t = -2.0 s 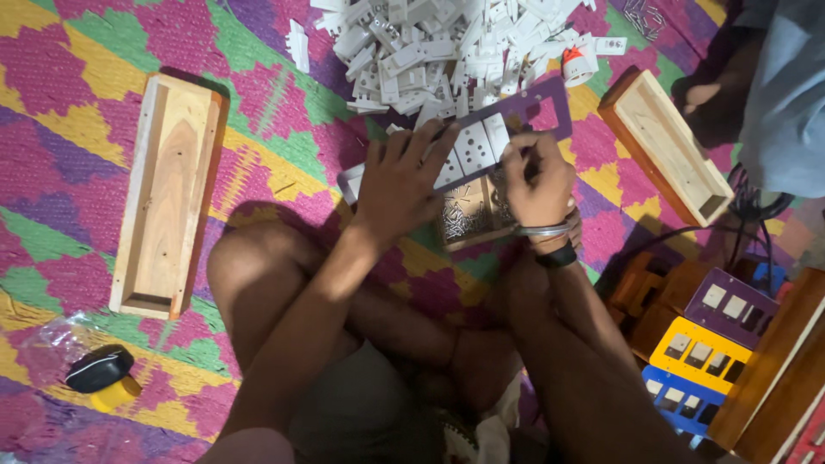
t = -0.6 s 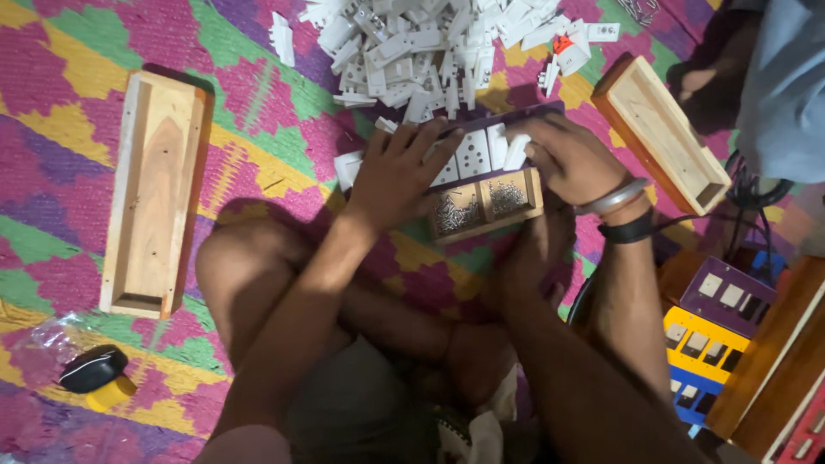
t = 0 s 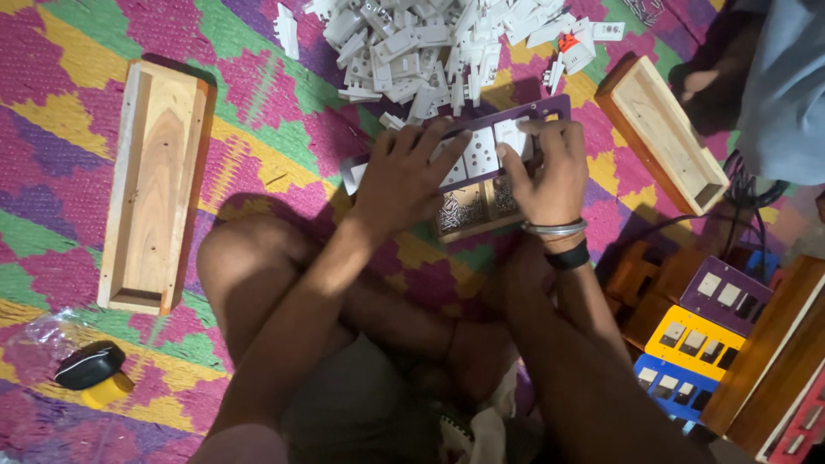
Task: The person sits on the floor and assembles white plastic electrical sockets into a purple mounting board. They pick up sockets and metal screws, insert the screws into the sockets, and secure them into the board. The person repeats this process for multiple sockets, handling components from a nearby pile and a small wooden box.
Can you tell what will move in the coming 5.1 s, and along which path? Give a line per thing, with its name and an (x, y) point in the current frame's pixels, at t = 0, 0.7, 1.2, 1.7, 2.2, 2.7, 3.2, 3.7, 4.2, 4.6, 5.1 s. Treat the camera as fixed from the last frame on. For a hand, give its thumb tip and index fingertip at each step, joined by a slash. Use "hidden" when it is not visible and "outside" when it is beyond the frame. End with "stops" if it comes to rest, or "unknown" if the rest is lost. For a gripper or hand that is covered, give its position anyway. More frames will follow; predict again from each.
purple mounting board: (458, 150) (433, 105) (443, 124) (451, 144) (457, 148) (462, 153) (468, 147) (444, 120) (458, 149) (462, 154) (476, 141)
white plastic socket: (514, 137) (487, 76) (496, 105) (505, 129) (513, 134) (519, 135) (523, 130) (494, 98) (515, 129) (518, 135) (528, 122)
left hand: (433, 196)/(465, 134) (426, 167)/(426, 94) (428, 181)/(444, 115) (432, 198)/(455, 134) (436, 201)/(464, 143) (438, 191)/(471, 144) (446, 200)/(471, 139) (432, 178)/(444, 113) (434, 188)/(464, 140) (438, 189)/(470, 147) (451, 195)/(475, 142)
right hand: (504, 150)/(526, 130) (488, 199)/(487, 189) (466, 218)/(469, 208) (527, 167)/(525, 158) (525, 154)/(526, 150) (527, 151)/(531, 151) (531, 157)/(546, 156) (456, 212)/(457, 205) (519, 168)/(516, 158) (515, 162)/(515, 156) (522, 161)/(535, 169)

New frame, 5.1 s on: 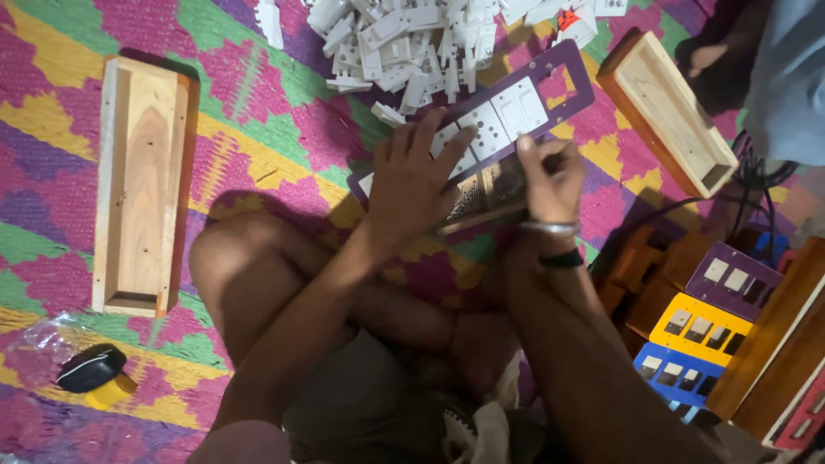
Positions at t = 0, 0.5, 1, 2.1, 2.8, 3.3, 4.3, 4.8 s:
purple mounting board: (472, 126) (447, 126) (458, 142) (464, 159) (445, 124) (461, 148) (462, 160) (464, 160)
white plastic socket: (526, 104) (502, 100) (518, 124) (525, 147) (503, 101) (523, 130) (518, 152) (524, 152)
left hand: (447, 184)/(471, 128) (431, 168)/(453, 122) (433, 178)/(468, 138) (444, 185)/(474, 155) (427, 158)/(452, 119) (439, 177)/(472, 146) (451, 179)/(474, 157) (448, 184)/(475, 159)
right hand: (521, 146)/(534, 153) (457, 207)/(448, 199) (539, 153)/(548, 151) (529, 126)/(547, 115) (453, 203)/(458, 197) (534, 136)/(529, 133) (511, 135)/(520, 125) (519, 138)/(549, 108)

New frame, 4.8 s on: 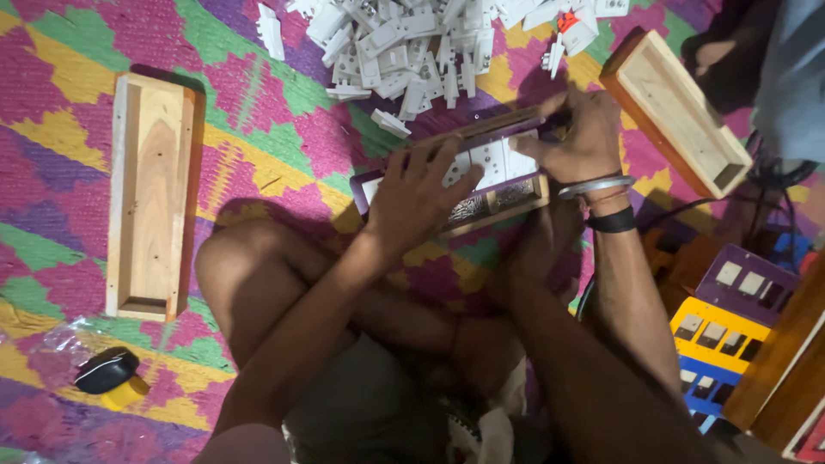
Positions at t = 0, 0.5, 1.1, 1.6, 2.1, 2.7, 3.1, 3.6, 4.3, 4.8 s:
purple mounting board: (467, 164) (486, 191) (436, 168) (441, 175) (452, 188) (454, 188) (456, 191) (447, 184) (453, 181) (460, 190)
white plastic socket: (526, 155) (523, 168) (473, 115) (480, 123) (493, 137) (493, 137) (495, 141) (485, 127) (492, 127) (498, 137)
left hand: (451, 188)/(476, 163) (468, 238)/(529, 190) (424, 181)/(457, 178) (423, 178)/(464, 170) (441, 194)/(470, 190) (442, 195)/(484, 170) (448, 199)/(484, 176) (430, 174)/(485, 165) (443, 175)/(479, 168) (452, 188)/(481, 155)
right hand: (523, 141)/(552, 110) (574, 135)/(557, 131) (513, 193)/(509, 173) (500, 184)/(504, 179) (515, 147)/(508, 149) (509, 147)/(508, 151) (510, 146)/(521, 160) (532, 170)/(517, 149) (502, 189)/(501, 177) (517, 170)/(513, 168)

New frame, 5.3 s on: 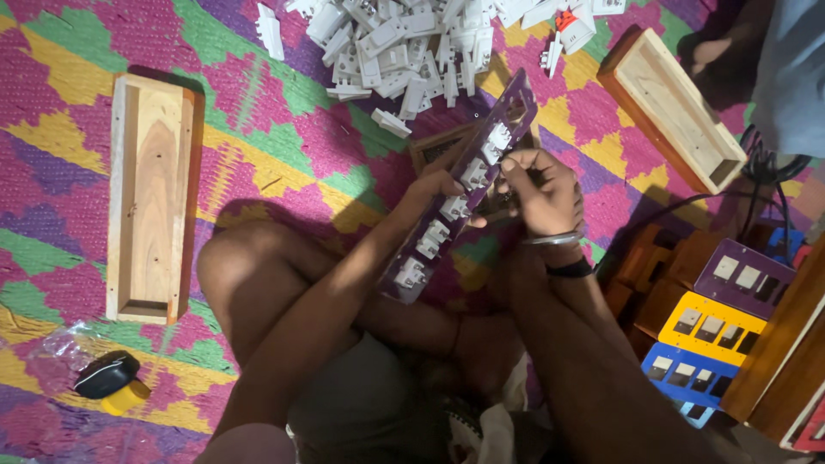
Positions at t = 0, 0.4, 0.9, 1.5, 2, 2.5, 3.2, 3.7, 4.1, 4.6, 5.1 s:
right hand: (508, 162)/(505, 162) (507, 157)/(511, 160) (515, 168)/(512, 166) (511, 166)/(511, 165) (509, 153)/(513, 167) (505, 161)/(510, 156) (509, 162)/(515, 158) (511, 167)/(515, 160) (509, 169)/(516, 159) (513, 167)/(515, 160) (530, 154)/(520, 181)

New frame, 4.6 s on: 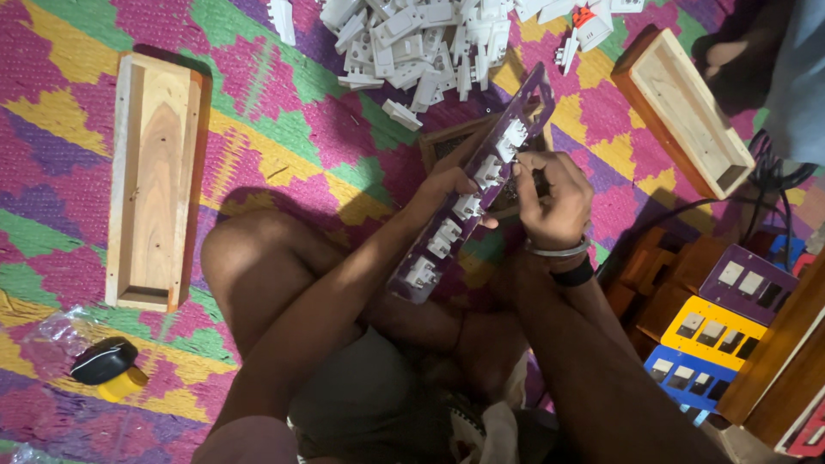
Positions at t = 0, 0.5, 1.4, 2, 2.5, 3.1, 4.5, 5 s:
white plastic socket: (516, 133) (518, 136) (501, 118) (511, 128) (519, 151) (518, 154) (517, 162) (519, 164)
left hand: (467, 189)/(497, 128) (466, 187)/(495, 133) (455, 165)/(498, 152) (464, 181)/(490, 131) (473, 199)/(506, 144) (475, 202)/(513, 134) (484, 208)/(513, 140) (491, 208)/(515, 139)
right hand: (522, 164)/(524, 157) (539, 151)/(527, 179) (531, 185)/(533, 144) (509, 176)/(511, 170) (537, 141)/(537, 136) (531, 141)/(535, 138) (533, 155)/(538, 150) (540, 156)/(547, 149)

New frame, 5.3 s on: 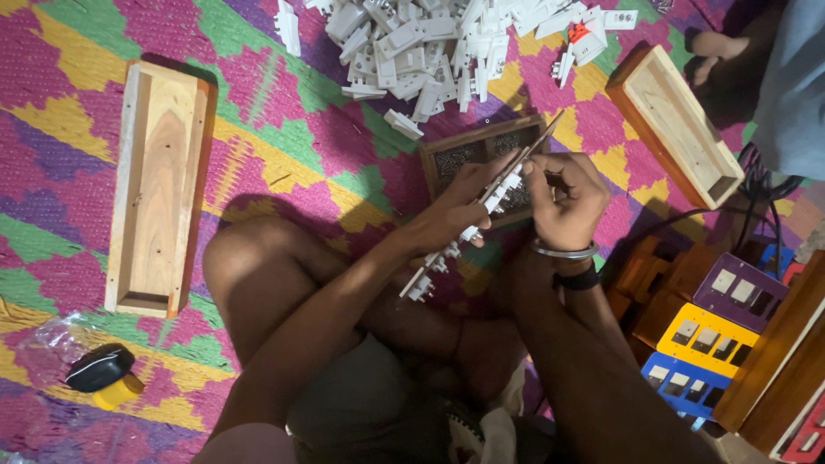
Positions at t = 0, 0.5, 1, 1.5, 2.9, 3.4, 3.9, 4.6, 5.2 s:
white plastic socket: (514, 175) (516, 175) (516, 177) (515, 176) (511, 149) (514, 149) (507, 176) (509, 177) (518, 185)
left hand: (490, 214)/(513, 148) (488, 219)/(514, 147) (488, 223)/(514, 147) (489, 220)/(511, 147) (472, 197)/(487, 153) (481, 197)/(495, 150) (485, 209)/(498, 163) (490, 210)/(502, 166) (492, 217)/(504, 172)
right hand: (532, 164)/(539, 161) (533, 161)/(540, 158) (534, 164)/(540, 160) (533, 165)/(540, 160) (510, 194)/(507, 182) (510, 193)/(510, 184) (525, 172)/(526, 168) (526, 173)/(526, 167) (534, 172)/(550, 172)

